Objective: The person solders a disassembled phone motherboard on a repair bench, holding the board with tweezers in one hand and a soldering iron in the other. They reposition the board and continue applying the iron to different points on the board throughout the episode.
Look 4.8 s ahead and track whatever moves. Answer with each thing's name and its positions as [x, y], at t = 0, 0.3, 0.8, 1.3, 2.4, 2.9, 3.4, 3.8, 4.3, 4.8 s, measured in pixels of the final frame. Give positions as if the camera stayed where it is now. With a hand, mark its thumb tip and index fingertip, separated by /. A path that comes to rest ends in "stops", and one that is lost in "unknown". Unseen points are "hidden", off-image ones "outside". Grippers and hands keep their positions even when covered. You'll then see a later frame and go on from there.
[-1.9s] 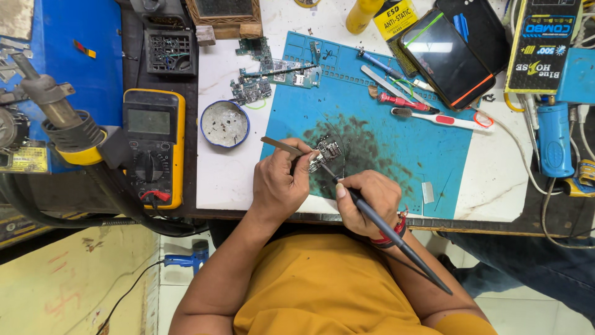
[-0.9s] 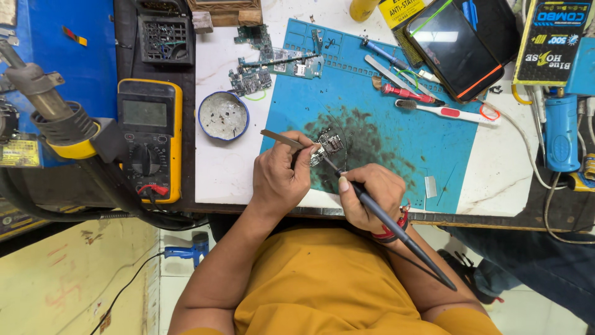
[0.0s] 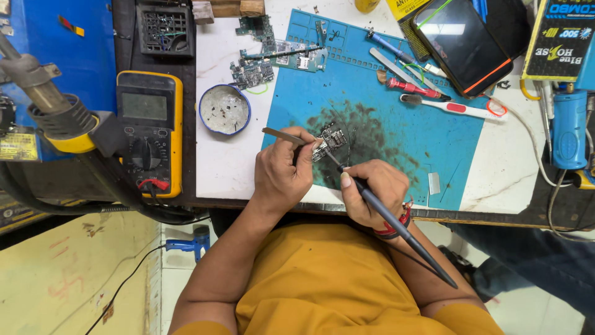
dark grey soldering iron: [378, 206] [378, 206] [378, 207] [378, 206] [384, 202] [378, 201] [379, 201] [364, 183] [361, 186] [385, 201]
right hand: [346, 172]/[352, 173] [345, 175]/[351, 175] [346, 173]/[352, 175] [346, 172]/[351, 173] [355, 172]/[358, 173] [348, 171]/[352, 171] [350, 171]/[354, 171] [349, 155]/[343, 143] [344, 163]/[352, 143] [351, 177]/[354, 170]

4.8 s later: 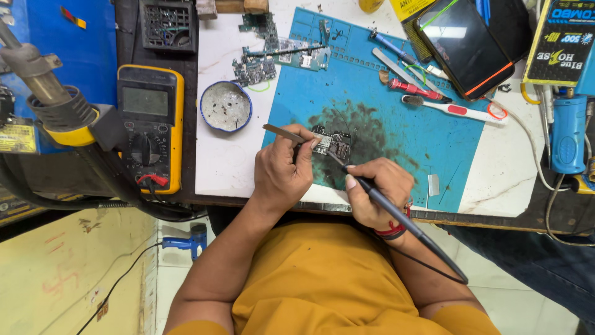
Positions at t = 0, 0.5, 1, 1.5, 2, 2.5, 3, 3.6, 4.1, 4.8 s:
dark grey soldering iron: [384, 202] [380, 199] [381, 201] [382, 202] [357, 179] [383, 197] [380, 198] stops
right hand: [350, 177]/[354, 170] [346, 172]/[350, 166] [347, 173]/[351, 167] [349, 174]/[352, 167] [341, 155]/[350, 135] [354, 170]/[357, 166] [347, 170]/[351, 169] stops

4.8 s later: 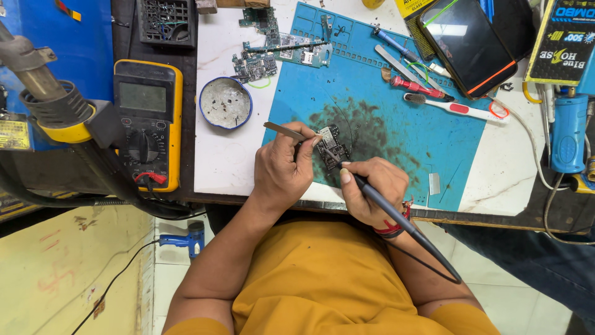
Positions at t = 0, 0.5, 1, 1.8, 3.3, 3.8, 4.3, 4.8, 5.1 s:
small phone motherboard: [331, 146] [331, 146] [330, 147] [330, 141] [330, 139] [330, 139] [329, 140] [323, 136] [323, 136]
dark grey soldering iron: [379, 199] [379, 199] [377, 197] [354, 174] [377, 201] [376, 202] [380, 203] [350, 185] [381, 187]
right hand: [345, 169]/[349, 166] [343, 169]/[347, 166] [348, 163]/[352, 156] [343, 153]/[349, 129] [345, 170]/[347, 168] [343, 170]/[347, 168] [346, 171]/[348, 169] [331, 161]/[340, 140] [357, 160]/[362, 151]

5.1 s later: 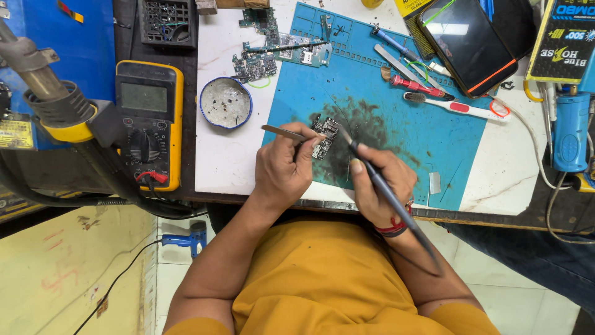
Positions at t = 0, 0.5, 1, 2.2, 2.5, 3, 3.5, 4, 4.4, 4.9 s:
dark grey soldering iron: [381, 186] [383, 193] [383, 194] [382, 193] [383, 195] [383, 195] [382, 194] [382, 195] [382, 195] [345, 173]
right hand: [358, 160]/[363, 151] [352, 169]/[353, 164] [353, 167]/[354, 163] [352, 166]/[353, 163] [351, 167]/[352, 165] [351, 166]/[352, 164] [350, 166]/[353, 163] [349, 165]/[352, 162] [350, 166]/[351, 163] [339, 157]/[333, 135]

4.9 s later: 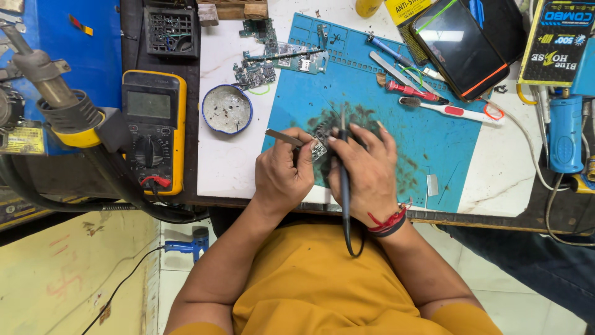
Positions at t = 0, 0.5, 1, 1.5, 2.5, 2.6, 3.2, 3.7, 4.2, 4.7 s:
small phone motherboard: [321, 141] [321, 143] [331, 146] stops
dark grey soldering iron: [344, 177] [344, 176] [380, 193] [377, 198] stops
right hand: [338, 161]/[332, 139] [336, 164]/[333, 135] [353, 165]/[360, 156] [345, 171]/[346, 166] stops

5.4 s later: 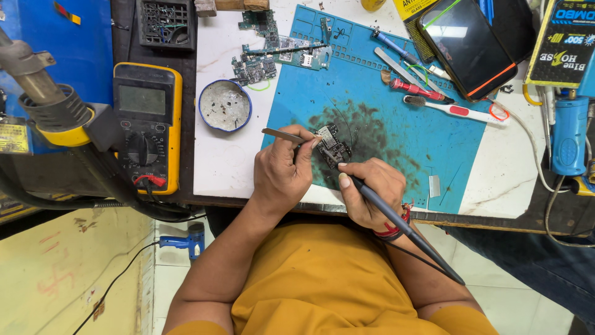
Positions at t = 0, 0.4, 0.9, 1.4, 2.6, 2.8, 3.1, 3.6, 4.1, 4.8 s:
dark grey soldering iron: [377, 200] [377, 200] [355, 178] [351, 182] [388, 197] [385, 198] [381, 198] stops
right hand: [345, 172]/[345, 166] [345, 172]/[345, 166] [329, 165]/[348, 137] [331, 164]/[341, 146] [357, 170]/[359, 166] [353, 169]/[356, 168] [350, 169]/[353, 168] stops

